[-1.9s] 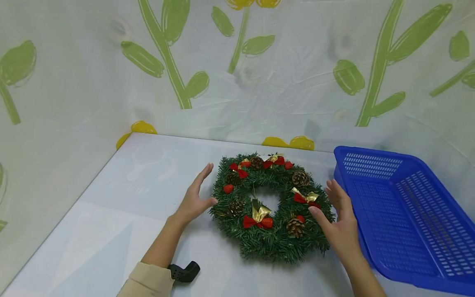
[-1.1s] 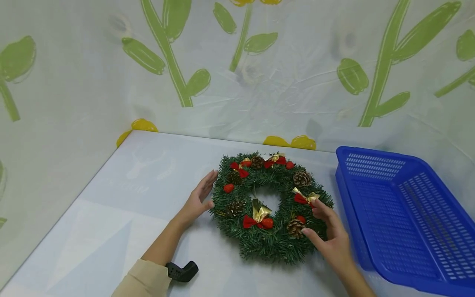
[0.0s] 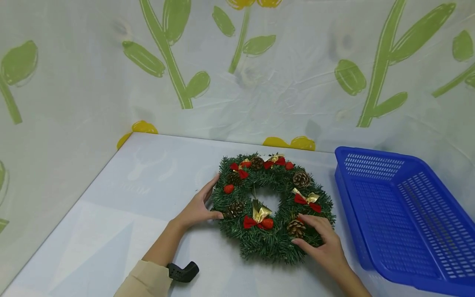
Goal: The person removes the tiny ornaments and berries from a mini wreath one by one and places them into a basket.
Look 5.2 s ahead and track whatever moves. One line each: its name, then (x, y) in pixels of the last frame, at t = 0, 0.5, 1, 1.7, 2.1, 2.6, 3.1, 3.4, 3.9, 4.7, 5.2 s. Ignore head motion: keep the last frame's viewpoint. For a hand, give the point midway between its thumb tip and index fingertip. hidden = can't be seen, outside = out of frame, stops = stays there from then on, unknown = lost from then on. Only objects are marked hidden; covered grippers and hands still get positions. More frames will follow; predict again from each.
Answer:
brown pine cone: (296, 229) (296, 228) (298, 228) (303, 226) (306, 226) (317, 229) (334, 222) (341, 219) (347, 211) (364, 184) (371, 166)
right hand: (296, 230) (295, 231) (295, 232) (302, 229) (305, 227) (319, 233) (339, 227) (347, 225) (352, 216) (369, 184) (375, 167)

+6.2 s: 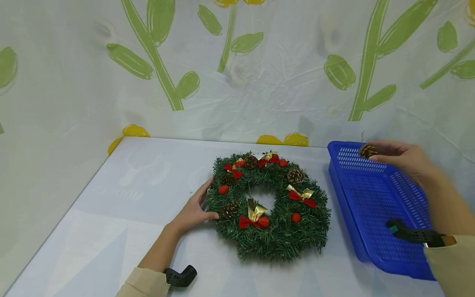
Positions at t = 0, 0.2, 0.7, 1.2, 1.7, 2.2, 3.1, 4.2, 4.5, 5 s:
brown pine cone: (368, 152) (365, 157) (361, 165) (351, 170) (350, 173) (345, 172) stops
right hand: (369, 153) (366, 159) (360, 167) (352, 171) (350, 175) (353, 174) (367, 163) (368, 162) (362, 166) (351, 175)

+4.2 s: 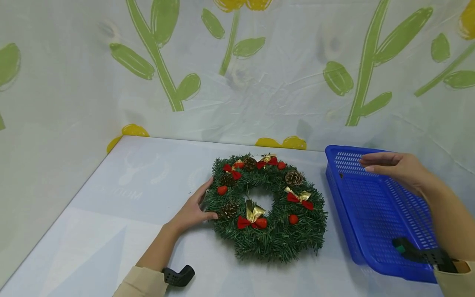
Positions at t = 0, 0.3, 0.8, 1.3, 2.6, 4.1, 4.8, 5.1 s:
right hand: (364, 166) (358, 169) (347, 178) (332, 192) (301, 214) (291, 220) stops

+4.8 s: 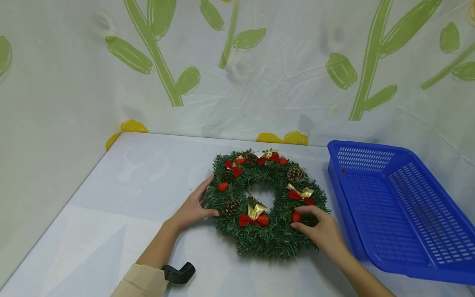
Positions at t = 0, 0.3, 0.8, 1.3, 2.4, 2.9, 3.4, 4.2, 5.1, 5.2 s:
red berry ornament: (295, 217) (295, 216) (297, 214) (298, 215) (313, 190) (321, 179) (329, 169) (346, 150) (355, 152) (356, 152)
right hand: (292, 219) (293, 219) (294, 217) (296, 216) (313, 191) (321, 180) (329, 170) (346, 151) (355, 153) (356, 153)

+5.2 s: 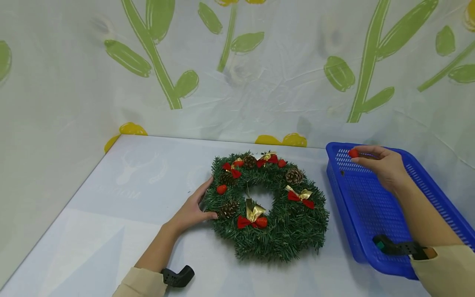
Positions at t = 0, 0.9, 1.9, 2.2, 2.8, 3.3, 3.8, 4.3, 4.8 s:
red berry ornament: (353, 153) (349, 168) (349, 177) stops
right hand: (354, 154) (348, 170) (350, 178) (349, 178) (348, 165) (345, 157) (345, 157) (347, 153) (334, 151)

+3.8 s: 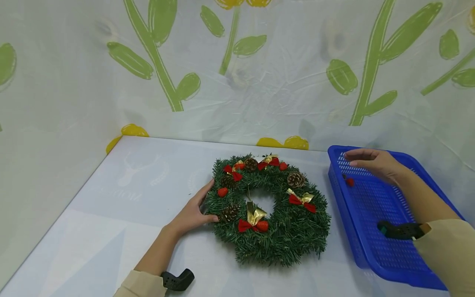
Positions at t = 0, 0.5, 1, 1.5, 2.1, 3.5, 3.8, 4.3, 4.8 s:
right hand: (347, 161) (349, 156) (336, 154) (323, 153) (308, 155) (293, 176) (293, 179) (292, 180) (293, 176)

